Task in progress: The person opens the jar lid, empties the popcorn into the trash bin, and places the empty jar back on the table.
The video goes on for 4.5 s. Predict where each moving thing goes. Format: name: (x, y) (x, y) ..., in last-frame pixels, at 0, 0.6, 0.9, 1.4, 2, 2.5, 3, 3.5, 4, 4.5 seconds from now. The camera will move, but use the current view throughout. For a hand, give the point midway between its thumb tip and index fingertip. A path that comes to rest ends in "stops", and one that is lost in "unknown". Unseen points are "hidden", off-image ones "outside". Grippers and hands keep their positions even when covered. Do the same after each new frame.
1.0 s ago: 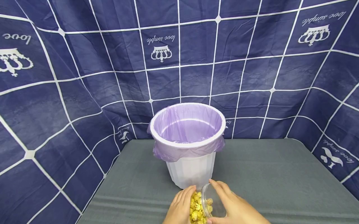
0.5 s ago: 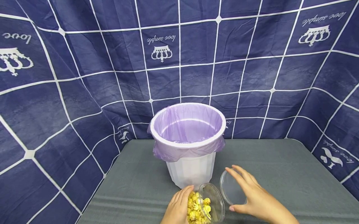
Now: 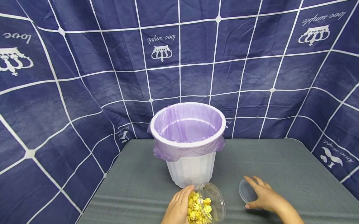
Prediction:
clear plastic jar: (203, 207) (203, 206) (203, 206) (203, 206) (203, 207) (186, 196) (156, 174) (143, 132) (161, 108) (164, 108)
clear round plastic lid: (250, 192) (253, 197) stops
yellow popcorn: (198, 208) (198, 208) (198, 208) (198, 208) (198, 209) (185, 199) (158, 181) (143, 142) (156, 115) (168, 114)
left hand: (197, 207) (197, 210) (197, 209) (196, 209) (193, 206) (180, 202) (149, 178) (136, 136) (154, 110) (162, 110)
right hand: (245, 195) (245, 196) (243, 168) (235, 129) (221, 121) stops

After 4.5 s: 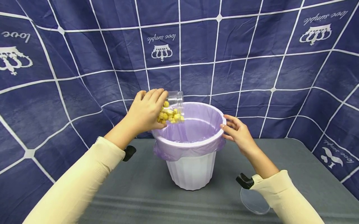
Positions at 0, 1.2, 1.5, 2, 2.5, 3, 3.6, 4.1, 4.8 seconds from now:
clear plastic jar: (164, 108) (168, 105) (169, 101) (169, 99) (169, 101) (185, 125) (204, 165) (209, 187) (209, 200)
left hand: (163, 109) (180, 107) (176, 98) (166, 100) (163, 100) (178, 127) (196, 168) (202, 192) (205, 205)

